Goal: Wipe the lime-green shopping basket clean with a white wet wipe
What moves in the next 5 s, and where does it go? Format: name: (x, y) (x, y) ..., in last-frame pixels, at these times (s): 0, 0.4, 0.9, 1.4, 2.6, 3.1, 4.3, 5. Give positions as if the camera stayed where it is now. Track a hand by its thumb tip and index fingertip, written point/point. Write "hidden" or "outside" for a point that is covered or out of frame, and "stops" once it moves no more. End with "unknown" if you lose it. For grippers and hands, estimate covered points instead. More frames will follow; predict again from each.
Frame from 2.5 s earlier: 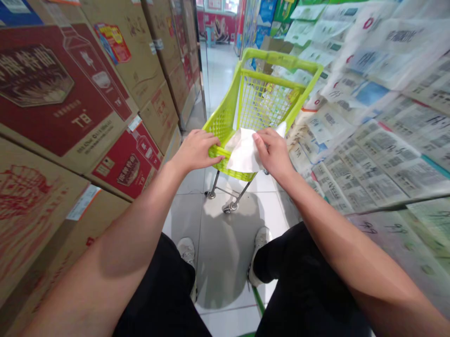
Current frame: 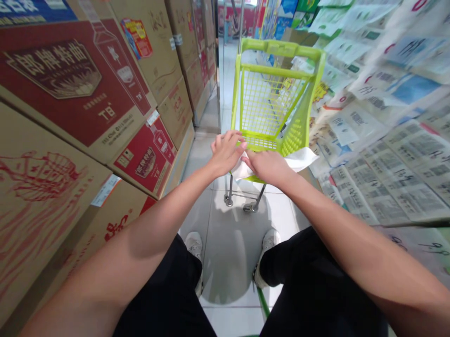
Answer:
lime-green shopping cart: (273, 110) (273, 110) (277, 112) (275, 106) (273, 109) (262, 112) (254, 116) (248, 114)
white wet wipe: (290, 162) (253, 162) (289, 165) (257, 160) (290, 161) (304, 170) (282, 144) (271, 132)
left hand: (247, 141)/(246, 144) (245, 139)/(239, 144) (248, 139)/(251, 143) (237, 133)/(238, 139) (252, 145)/(247, 148) (259, 157)/(266, 139) (263, 139)/(269, 121) (260, 127)/(261, 121)
right hand: (245, 159)/(251, 158) (251, 159)/(256, 160) (242, 159)/(246, 157) (254, 159)/(262, 158) (243, 158)/(248, 155) (290, 156)/(294, 162) (288, 119)/(273, 116) (281, 140)/(269, 133)

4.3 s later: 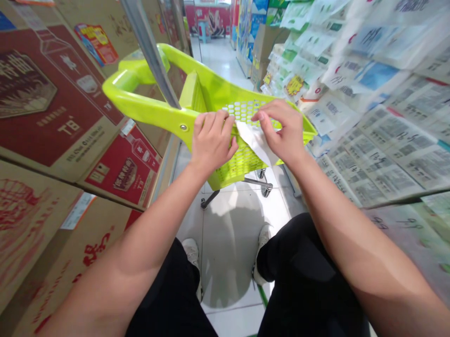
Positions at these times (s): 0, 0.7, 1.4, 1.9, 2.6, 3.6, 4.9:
lime-green shopping cart: (225, 117) (218, 116) (211, 115) (213, 115) (217, 114) (210, 114) (204, 116)
white wet wipe: (256, 142) (244, 132) (255, 136) (256, 134) (269, 146) (250, 153) (249, 153)
left hand: (237, 139)/(241, 121) (233, 128)/(233, 122) (233, 125)/(232, 114) (240, 124)/(233, 119) (234, 120)/(235, 115) (232, 130)/(233, 132) (226, 128)/(225, 130)
right hand: (256, 117)/(245, 115) (253, 139)/(244, 133) (262, 136)/(261, 149) (261, 136)/(265, 141) (228, 124)/(230, 124) (242, 130)/(240, 137) (282, 147)/(283, 145)

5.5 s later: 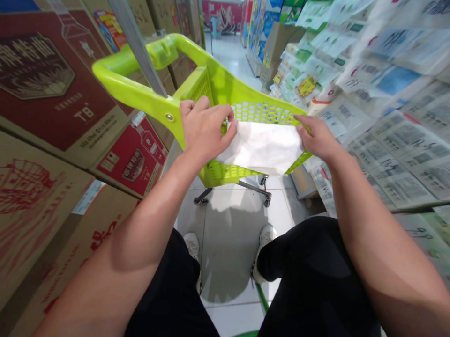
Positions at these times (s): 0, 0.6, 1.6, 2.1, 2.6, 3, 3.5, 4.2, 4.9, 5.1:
lime-green shopping cart: (214, 110) (221, 111) (229, 113) (231, 111) (229, 110) (233, 111) (232, 110) (233, 111) (232, 110) (231, 108)
white wet wipe: (263, 147) (254, 149) (263, 150) (265, 148) (286, 151) (284, 149) (287, 149) (287, 147) (279, 148) (263, 144)
left hand: (239, 120)/(233, 123) (240, 125)/(236, 124) (250, 132)/(248, 133) (263, 133)/(251, 128) (247, 126)/(248, 123) (265, 133)/(257, 132) (253, 128)/(254, 115) (245, 141)/(254, 124) (233, 128)/(236, 107) (244, 124)/(239, 99)
right hand: (297, 124)/(290, 117) (249, 128)/(255, 138) (264, 125)/(266, 139) (267, 124)/(265, 136) (299, 126)/(297, 136) (259, 124)/(255, 133) (299, 125)/(296, 132) (300, 124)/(297, 132) (288, 123)/(289, 138) (268, 120)/(269, 135)

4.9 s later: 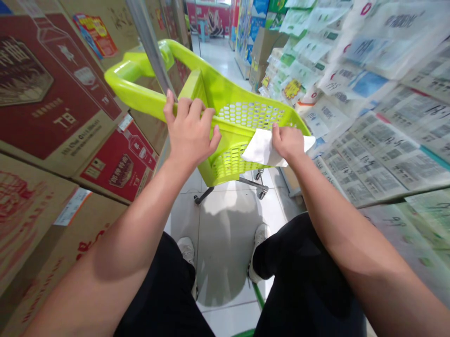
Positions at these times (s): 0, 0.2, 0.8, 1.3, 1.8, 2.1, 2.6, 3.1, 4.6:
lime-green shopping cart: (219, 112) (217, 111) (220, 112) (226, 114) (230, 111) (229, 111) (231, 111) (232, 113) (230, 115)
white wet wipe: (267, 148) (252, 145) (263, 144) (268, 137) (255, 140) (250, 139) (249, 138) (237, 140) (274, 148)
left hand: (220, 130)/(222, 110) (230, 126)/(224, 103) (220, 123)/(219, 111) (248, 132)/(238, 101) (208, 116)/(206, 101) (216, 115)/(212, 99) (221, 116)/(215, 100) (231, 126)/(223, 104) (207, 111)/(212, 101)
right hand: (273, 124)/(276, 138) (255, 122)/(256, 136) (269, 120)/(270, 132) (231, 112)/(227, 124) (261, 116)/(260, 131) (253, 113)/(250, 127) (251, 110)/(246, 126) (227, 115)/(225, 123) (274, 125)/(276, 135)

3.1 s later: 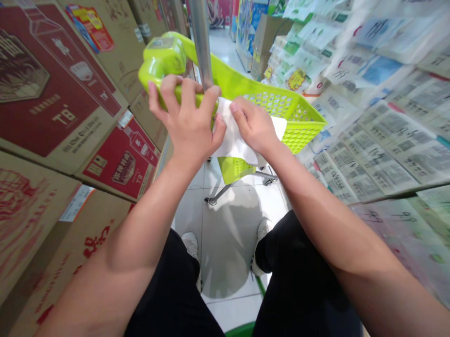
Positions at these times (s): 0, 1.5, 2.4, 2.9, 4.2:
white wet wipe: (239, 134) (278, 142) (250, 156) (236, 157) (212, 170)
left hand: (232, 119)/(224, 95) (206, 104)/(212, 93) (235, 130)/(225, 107) (207, 113)/(207, 110) (207, 143)/(210, 124)
right hand: (228, 107)/(226, 116) (277, 118)/(280, 129) (249, 153)/(258, 166) (264, 140)/(270, 147) (207, 164)/(214, 160)

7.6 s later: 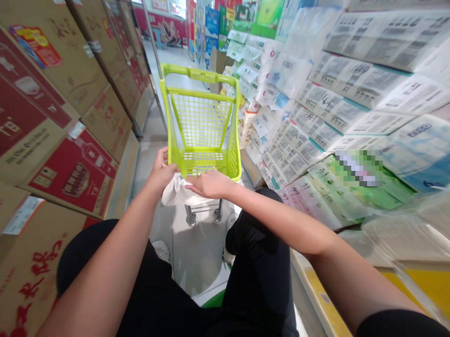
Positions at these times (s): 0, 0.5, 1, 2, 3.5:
lime-green shopping cart: (202, 126) (198, 123) (191, 117) (193, 118) (190, 122)
white wet wipe: (186, 191) (188, 186) (188, 176) (181, 171) (210, 139)
left hand: (179, 167)/(173, 149) (174, 160)/(170, 142) (172, 154)/(172, 136) (151, 138)/(137, 119) (192, 175)/(186, 161)
right hand: (184, 187)/(190, 183) (181, 178)/(189, 175) (190, 168)/(201, 169) (194, 163)/(194, 151) (197, 150)/(200, 154)

